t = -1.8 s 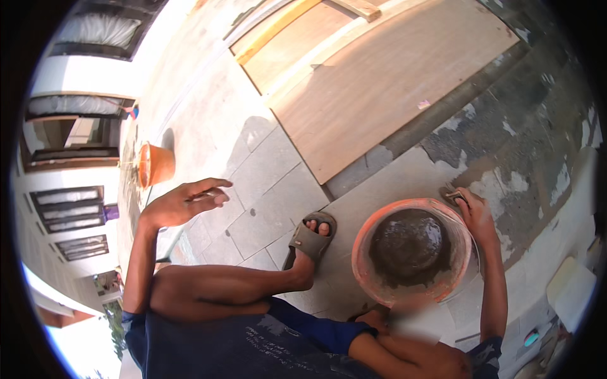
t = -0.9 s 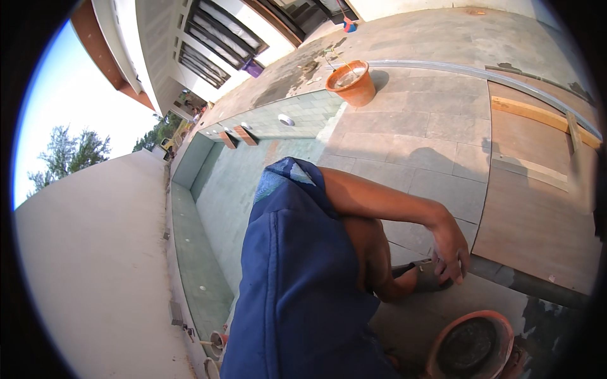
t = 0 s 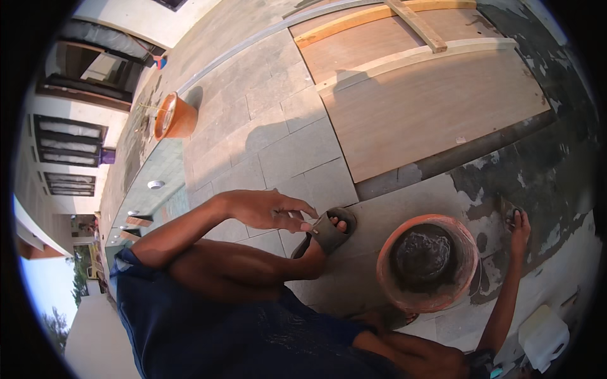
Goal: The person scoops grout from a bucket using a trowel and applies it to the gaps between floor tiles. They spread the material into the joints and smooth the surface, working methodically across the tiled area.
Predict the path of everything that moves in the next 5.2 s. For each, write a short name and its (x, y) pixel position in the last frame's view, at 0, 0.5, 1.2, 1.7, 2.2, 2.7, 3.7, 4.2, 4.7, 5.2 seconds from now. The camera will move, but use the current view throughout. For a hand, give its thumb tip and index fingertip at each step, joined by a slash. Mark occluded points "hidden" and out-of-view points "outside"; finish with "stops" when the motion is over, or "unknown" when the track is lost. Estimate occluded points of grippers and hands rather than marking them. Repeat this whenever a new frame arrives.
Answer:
orange plastic bucket of grout: (427, 262) (427, 262) (427, 262) (427, 262) (427, 262) (427, 262) (378, 254) (376, 255) stops
small flat grout trowel: (507, 210) (508, 202) (470, 211) (484, 220) (427, 262) (435, 284) (460, 189) (455, 181) (447, 186) (448, 177)
left hand: (308, 228)/(313, 217) (285, 222)/(288, 208) (308, 219)/(306, 203) (340, 234)/(348, 215) (384, 243)/(400, 228) (401, 226)/(404, 219) (340, 228)/(330, 238) (338, 229)/(329, 239) (342, 229)/(327, 238) (337, 228)/(325, 234)
right hand: (517, 212)/(513, 210) (514, 202)/(517, 197) (470, 215)/(470, 206) (487, 224)/(486, 217) (425, 275)/(428, 259) (439, 292)/(437, 284) (462, 200)/(467, 192) (458, 190)/(460, 181) (453, 192)/(450, 186) (450, 192)/(451, 180)

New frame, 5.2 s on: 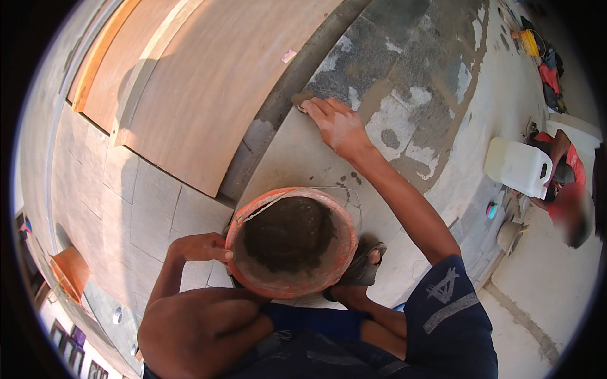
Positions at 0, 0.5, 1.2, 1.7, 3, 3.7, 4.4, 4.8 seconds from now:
small flat grout trowel: (303, 103) (316, 89) (323, 115) (344, 104) (351, 89) (340, 137) (332, 122) (337, 114)
left hand: (233, 256)/(233, 260) (231, 252)/(237, 260) (232, 251)/(238, 261) (237, 245)/(241, 257) (230, 245)/(234, 261) (227, 247)/(239, 250) (229, 256)/(237, 250) (229, 253)/(238, 248)
right hand: (317, 117)/(309, 104) (332, 93)/(321, 83) (353, 128)/(334, 117) (357, 103)/(352, 95) (362, 95)/(360, 88) (350, 147)/(348, 133) (330, 125)/(333, 114) (347, 125)/(341, 112)

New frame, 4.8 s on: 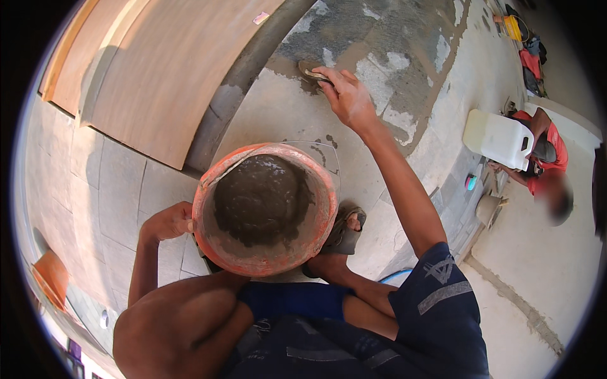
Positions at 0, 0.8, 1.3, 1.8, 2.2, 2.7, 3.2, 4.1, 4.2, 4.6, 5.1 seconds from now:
small flat grout trowel: (313, 73) (352, 79) (332, 95) (338, 93) (331, 83) (347, 80) (358, 71) (346, 99) (340, 95) (323, 85) (323, 88)
right hand: (324, 84)/(317, 71) (363, 87)/(361, 75) (342, 102)/(336, 89) (352, 93)/(346, 84) (347, 75)/(346, 68) (362, 79)/(366, 72) (364, 78)/(369, 70) (348, 99)/(351, 94) (341, 96)/(346, 92) (325, 83)/(327, 84) (342, 105)/(329, 93)

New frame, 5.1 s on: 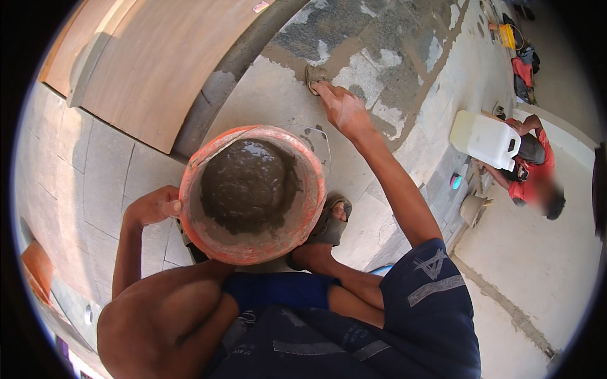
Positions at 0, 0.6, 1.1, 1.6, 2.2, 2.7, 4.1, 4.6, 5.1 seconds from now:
orange plastic bucket of grout: (251, 194) (252, 193) (252, 195) (251, 196) (241, 195) (238, 191) (232, 188) (225, 190) (206, 189)
small flat grout trowel: (315, 79) (337, 75) (326, 72) (339, 82) (284, 149) (244, 206) (268, 200) (400, 163) (392, 171)
left hand: (180, 207)/(196, 208) (180, 205)/(197, 209) (181, 208)/(197, 209) (181, 209)/(194, 212) (172, 202)/(185, 200) (171, 199)/(184, 194) (168, 197)/(176, 192) (162, 198)/(164, 198) (149, 197)/(148, 199)
right hand: (332, 97)/(320, 84) (343, 77)/(343, 68) (335, 73)/(334, 68) (347, 92)/(344, 77) (234, 198)/(230, 188) (259, 217)/(254, 203) (287, 211)/(275, 196) (424, 172)/(407, 157) (388, 185)/(394, 177)

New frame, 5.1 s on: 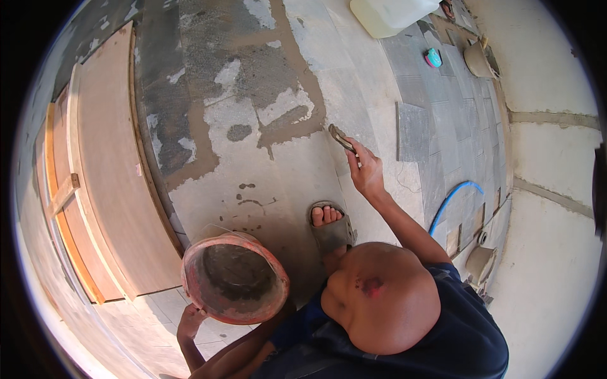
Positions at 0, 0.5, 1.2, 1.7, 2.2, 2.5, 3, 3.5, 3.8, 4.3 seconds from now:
orange plastic bucket of grout: (235, 278) (235, 278) (236, 279) (236, 278) (236, 278) (236, 278) (238, 278) (231, 259) stops
small flat grout trowel: (340, 138) (336, 143) (326, 131) (335, 120) (334, 123) (325, 121) (335, 164) (230, 262) (243, 261) (258, 232)
left hand: (202, 312)/(208, 310) (202, 310)/(207, 314) (202, 310)/(206, 314) (201, 310)/(206, 313) (201, 310)/(207, 313) (200, 310)/(206, 314) (204, 310)/(210, 315) (178, 259)/(183, 278) (179, 250)/(188, 268) (172, 261)/(181, 278)
right hand: (349, 154)/(348, 140) (348, 148)/(345, 139) (339, 142)/(332, 135) (344, 130)/(341, 117) (344, 129)/(338, 119) (335, 125)/(328, 117) (348, 164)/(341, 156) (243, 257)/(226, 255) (258, 259)/(245, 256) (278, 217)/(263, 213)

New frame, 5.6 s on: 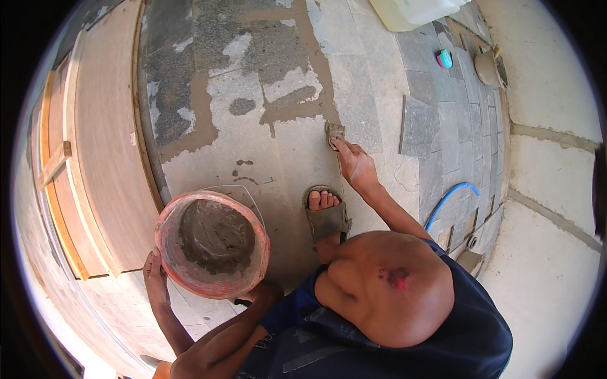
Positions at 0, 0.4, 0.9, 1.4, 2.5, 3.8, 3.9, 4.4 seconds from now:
small flat grout trowel: (335, 135) (337, 125) (344, 150) (327, 122) (343, 135) (349, 150) (345, 138) (340, 167)
left hand: (152, 248)/(166, 253) (152, 248)/(165, 250) (151, 249)/(165, 251) (151, 249)/(164, 247) (166, 244)/(176, 254) (150, 251)/(163, 249) stops
right hand: (343, 154)/(338, 141) (349, 141)/(344, 128) (356, 154)/(350, 145) (343, 131)/(333, 123) (354, 136)/(349, 131) (359, 162)/(354, 151) (358, 149)/(354, 139) (352, 172)/(345, 167)

